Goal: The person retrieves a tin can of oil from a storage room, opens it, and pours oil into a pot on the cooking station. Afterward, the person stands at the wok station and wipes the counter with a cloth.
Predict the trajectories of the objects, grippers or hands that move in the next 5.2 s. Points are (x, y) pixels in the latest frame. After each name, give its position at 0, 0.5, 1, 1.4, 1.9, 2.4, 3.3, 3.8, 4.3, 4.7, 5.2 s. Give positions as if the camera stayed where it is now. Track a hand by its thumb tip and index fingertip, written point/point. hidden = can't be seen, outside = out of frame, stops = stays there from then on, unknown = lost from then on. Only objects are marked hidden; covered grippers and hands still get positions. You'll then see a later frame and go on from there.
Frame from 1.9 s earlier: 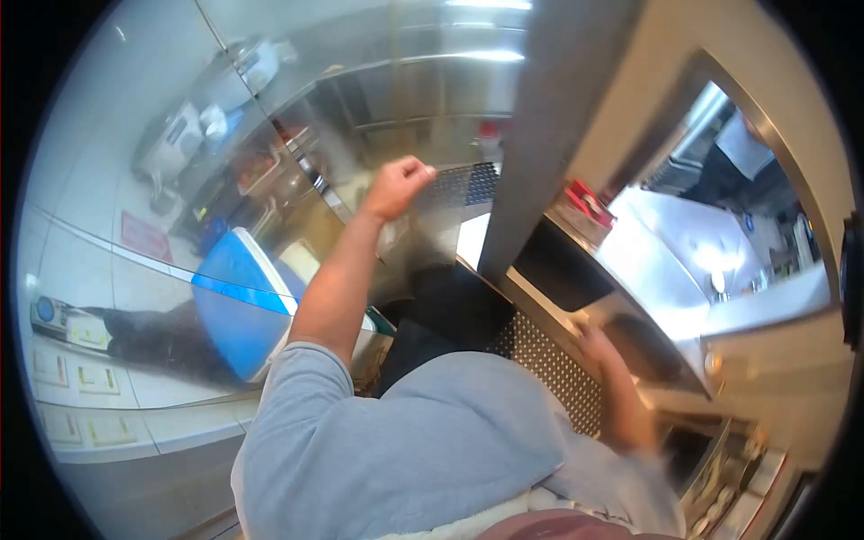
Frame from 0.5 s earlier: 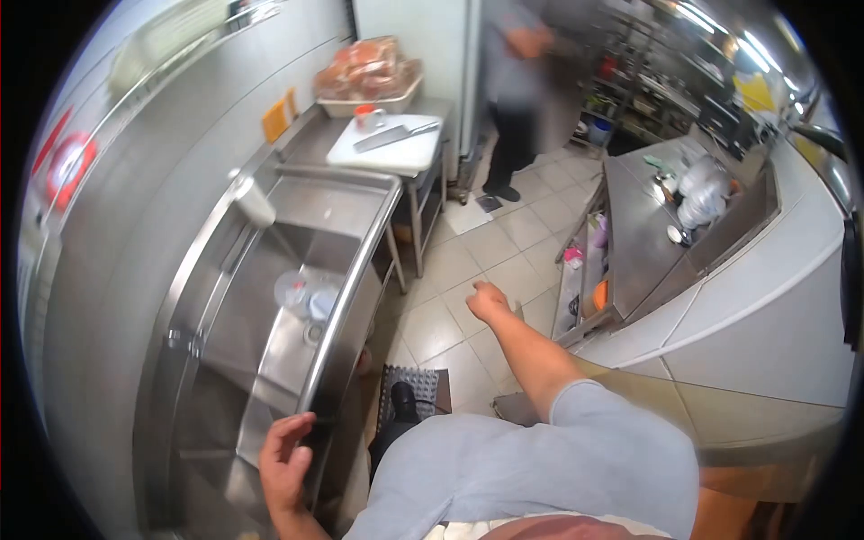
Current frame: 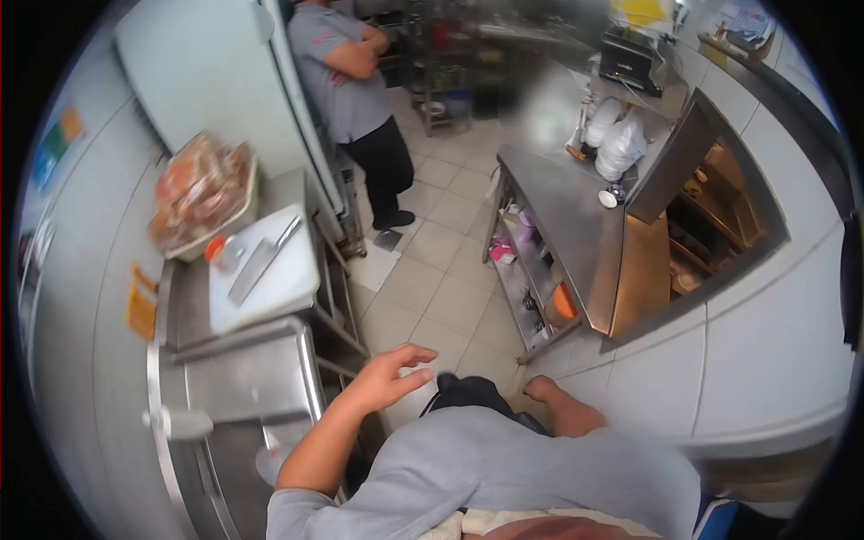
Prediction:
left hand: (430, 376)/(432, 356) (384, 275)/(380, 276) (452, 139)/(450, 142) (479, 94)/(478, 96) (422, 103)/(422, 105) (502, 59)/(500, 62) (545, 49)/(544, 51) (559, 54)/(557, 56) (603, 45)/(604, 46) (607, 49)/(607, 50) (597, 44)/(596, 45)
right hand: (527, 394)/(528, 390) (494, 190)/(493, 186) (507, 141)/(512, 134) (515, 137)/(520, 133) (499, 70)/(500, 73) (523, 75)/(524, 80) (567, 83)/(566, 86) (603, 69)/(605, 72) (614, 71)/(615, 73) (626, 60)/(627, 63) (614, 56)/(613, 57)

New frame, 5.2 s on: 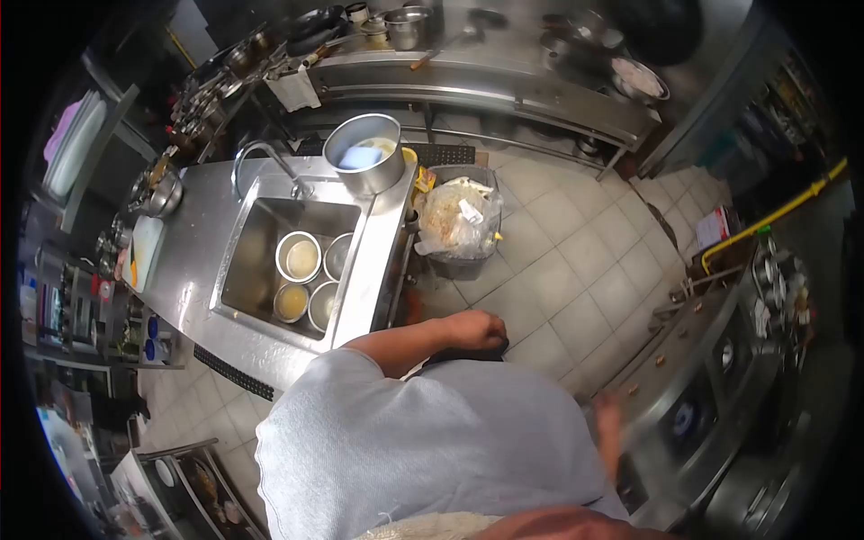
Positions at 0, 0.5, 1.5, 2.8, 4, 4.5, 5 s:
left hand: (497, 344)/(500, 338) (559, 234)/(553, 234) (621, 126)/(617, 131) (713, 151)/(709, 150) (770, 187)/(768, 188) (813, 228)/(809, 232) (801, 219)/(799, 221)
right hand: (599, 396)/(602, 391) (630, 344)/(628, 349) (663, 273)/(661, 279) (779, 184)/(780, 185) (793, 190)/(794, 190) (816, 189)/(818, 191) (815, 197)/(816, 200)

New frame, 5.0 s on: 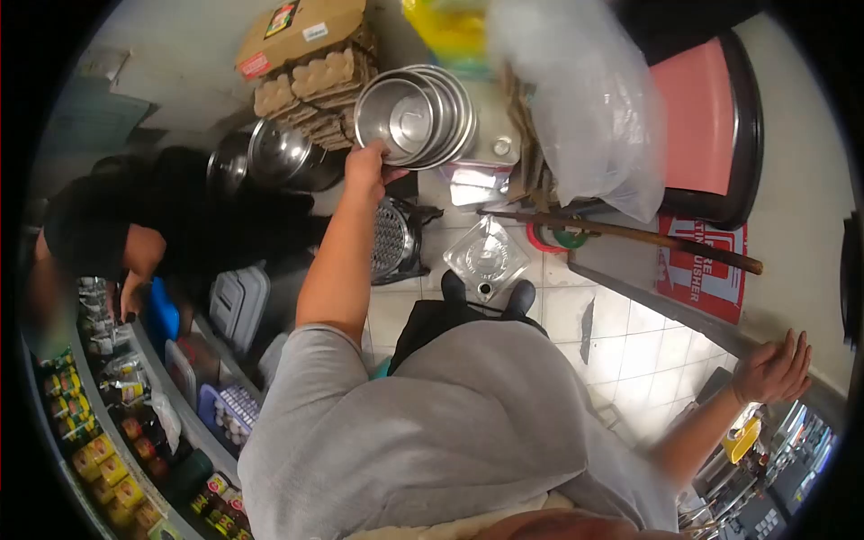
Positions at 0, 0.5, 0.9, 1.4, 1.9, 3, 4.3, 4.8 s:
stack of nested steel pots: (413, 117) (348, 217) (359, 232) (353, 228) (353, 228) (353, 228) (353, 228) hidden
large square metal oil tin: (479, 132) (479, 132) (479, 132) (479, 132) (472, 126) (465, 179) (504, 299) (579, 352)
left hand: (385, 146)/(390, 145) (335, 239)/(338, 237) (345, 249)/(344, 249) (424, 162)/(418, 150) (482, 110)/(473, 107) (491, 175)/(484, 176) (533, 337)/(528, 328) (599, 391)/(597, 383)
right hand: (789, 342)/(793, 328) (793, 338)/(797, 327) (797, 333)/(798, 328) (795, 335)/(796, 329) (789, 333)/(790, 326) (790, 334)/(792, 324) (645, 403)/(653, 393) (556, 450)/(554, 446)

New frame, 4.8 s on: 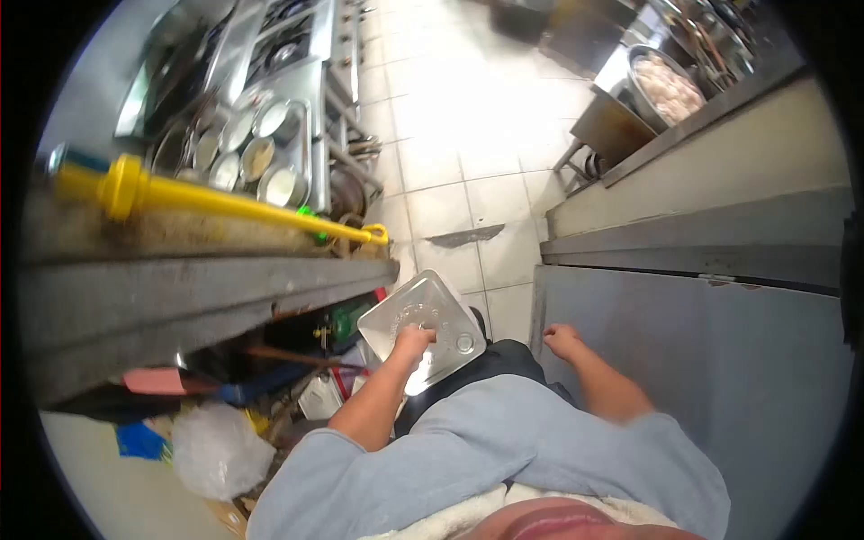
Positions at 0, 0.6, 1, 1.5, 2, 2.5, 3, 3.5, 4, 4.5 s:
large square metal oil tin: (421, 331) (472, 147) (489, 102) (511, 93) (528, 99) stops
left hand: (433, 336)/(430, 333) (494, 130)/(491, 128) (513, 80)/(510, 80) (529, 73)/(529, 71) (495, 43)/(497, 47) outside unknown
right hand: (548, 338)/(547, 334) (548, 356)/(546, 353) (565, 282)/(562, 282) (488, 267)/(491, 267) (505, 123)/(502, 134) (511, 73)/(512, 83) (529, 0)/(535, 7) (399, 34)/(397, 39) outside outside

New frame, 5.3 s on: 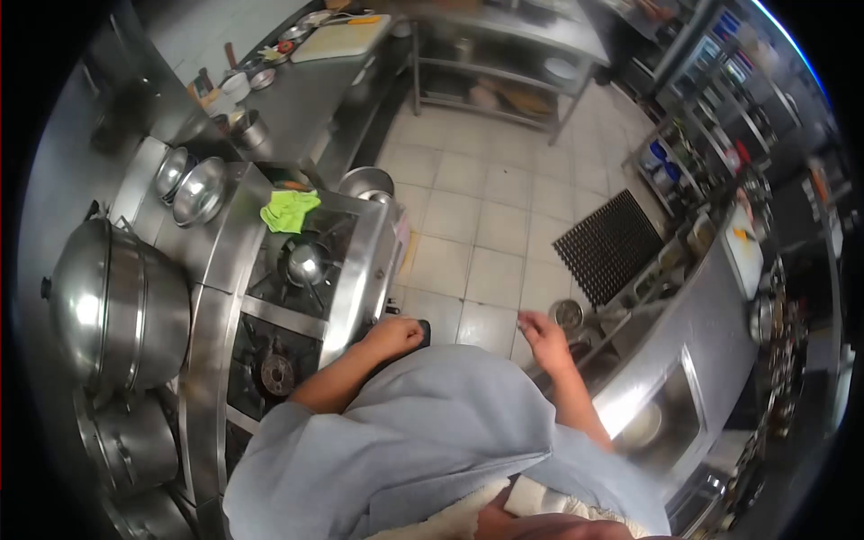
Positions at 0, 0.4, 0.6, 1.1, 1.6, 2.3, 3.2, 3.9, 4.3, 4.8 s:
green-handled knife: hidden (207, 77) (207, 77) (207, 77) (198, 78) hidden (487, 146) (406, 482) outside outside
left hand: (419, 340)/(417, 335) (408, 182)/(408, 181) (405, 149)/(405, 149) (283, 53)/(281, 57) (205, 76)/(198, 86) outside (534, 109)/(531, 110) (533, 445)/(530, 456) (513, 539)/outside outside
right hand: (525, 324)/(525, 315) (544, 320)/(544, 320) (558, 267)/(558, 270) (517, 60)/(516, 62) (513, 68)/(515, 69) (426, 37)/(421, 39) (501, 141)/(493, 144) (431, 485)/(423, 486) outside outside

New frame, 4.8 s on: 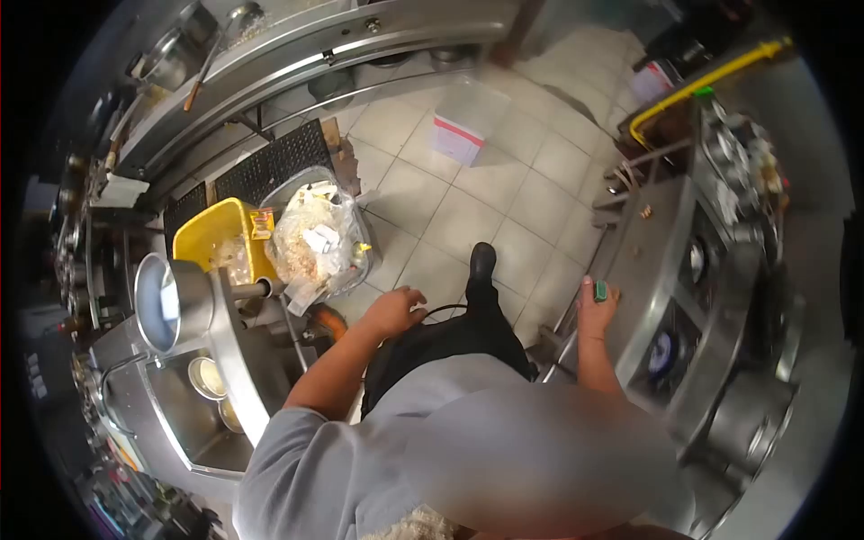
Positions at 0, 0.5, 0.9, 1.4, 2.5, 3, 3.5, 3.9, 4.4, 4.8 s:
green-handled knife: (599, 290) (525, 46) (481, 80) (479, 76) (479, 89) (482, 59) (507, 80) (388, 77) hidden hidden
left hand: (423, 314)/(420, 304) (431, 258)/(421, 251) (419, 239)/(412, 232) (418, 230)/(410, 226) (432, 209)/(425, 206) (396, 191)/(391, 193) (461, 194)/(455, 202) (501, 210)/(492, 220) (547, 332)/(547, 334) (429, 453)/(433, 448)
right hand: (584, 277)/(584, 286) (526, 44)/(522, 47) (493, 72)/(491, 76) (480, 80)/(481, 85) (481, 100)/(483, 96) (489, 76)/(493, 73) (528, 97)/(531, 93) (422, 89)/(410, 85) (446, 126)/(429, 123) (306, 218)/(276, 209)

